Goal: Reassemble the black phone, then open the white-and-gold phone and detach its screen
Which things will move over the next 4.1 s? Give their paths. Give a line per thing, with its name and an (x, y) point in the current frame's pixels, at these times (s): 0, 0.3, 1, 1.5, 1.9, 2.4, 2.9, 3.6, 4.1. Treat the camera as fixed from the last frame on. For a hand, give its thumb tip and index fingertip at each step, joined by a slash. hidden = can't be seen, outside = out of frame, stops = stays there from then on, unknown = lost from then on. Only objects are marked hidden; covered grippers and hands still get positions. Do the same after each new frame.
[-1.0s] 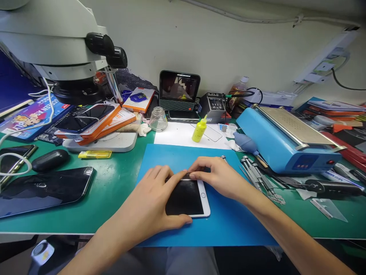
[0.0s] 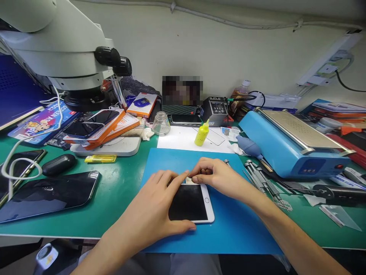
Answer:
left hand: (189, 224)/(191, 173) (191, 225)/(191, 171) (192, 227)/(191, 171) (192, 226)/(190, 171) (192, 223)/(189, 170) (190, 222)/(191, 171) (188, 220)/(190, 174) (185, 219)/(191, 174) (167, 222)/(173, 179)
right hand: (187, 175)/(191, 175) (194, 177)/(187, 180) (192, 176)/(188, 182) (192, 176)/(189, 181) (190, 178)/(192, 182) (187, 176)/(189, 176) (186, 176)/(190, 177) (185, 176)/(186, 172) (187, 177)/(188, 176)

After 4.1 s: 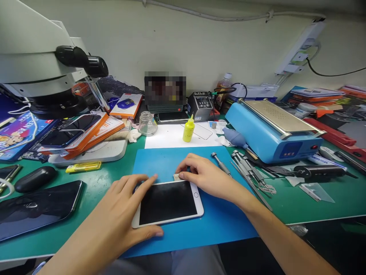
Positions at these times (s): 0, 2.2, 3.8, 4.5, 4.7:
thin metal pry blade: (178, 177) hidden (152, 183) stops

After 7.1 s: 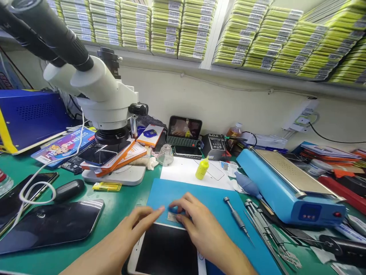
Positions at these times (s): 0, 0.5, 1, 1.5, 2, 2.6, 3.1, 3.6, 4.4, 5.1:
white-and-gold phone: (168, 251) (173, 251) (178, 252) (183, 253) (177, 257) (171, 255) (168, 250) (169, 250) stops
thin metal pry blade: (173, 218) (180, 218) (226, 218) (222, 220) (186, 226) (157, 220) (158, 221) (156, 219) (158, 222) (159, 221)
right hand: (179, 212)/(167, 208) (190, 218)/(185, 218) (233, 219)/(225, 210) (231, 224)/(217, 215) (194, 220)/(185, 224) (164, 218)/(156, 221) (165, 221)/(159, 223) (163, 221)/(158, 223) (163, 217)/(158, 226) (165, 219)/(157, 224)

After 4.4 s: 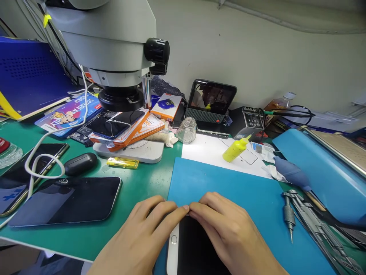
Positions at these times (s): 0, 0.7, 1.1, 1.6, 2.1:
left hand: (168, 251)/(185, 207) (178, 257)/(187, 208) outside/(186, 203) stops
right hand: (195, 208)/(188, 216) (198, 210)/(188, 214) (191, 204)/(188, 220) (201, 208)/(191, 209) (196, 204)/(186, 210)

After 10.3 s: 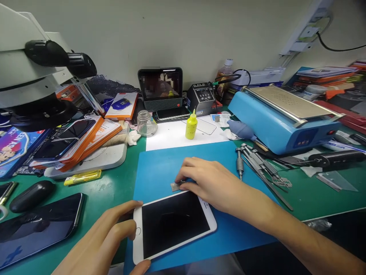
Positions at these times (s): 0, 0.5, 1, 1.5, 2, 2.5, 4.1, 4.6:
white-and-gold phone: hidden (175, 221) (172, 223) (179, 225) (184, 237) (205, 222) (173, 221) (175, 223)
thin metal pry blade: (176, 186) (195, 171) (208, 176) (210, 177) (218, 172) hidden hidden hidden
right hand: (180, 183)/(178, 186) (200, 169)/(193, 171) (215, 177)/(205, 172) (219, 178)/(208, 174) (223, 175)/(213, 166) (231, 245)/(214, 159) unknown

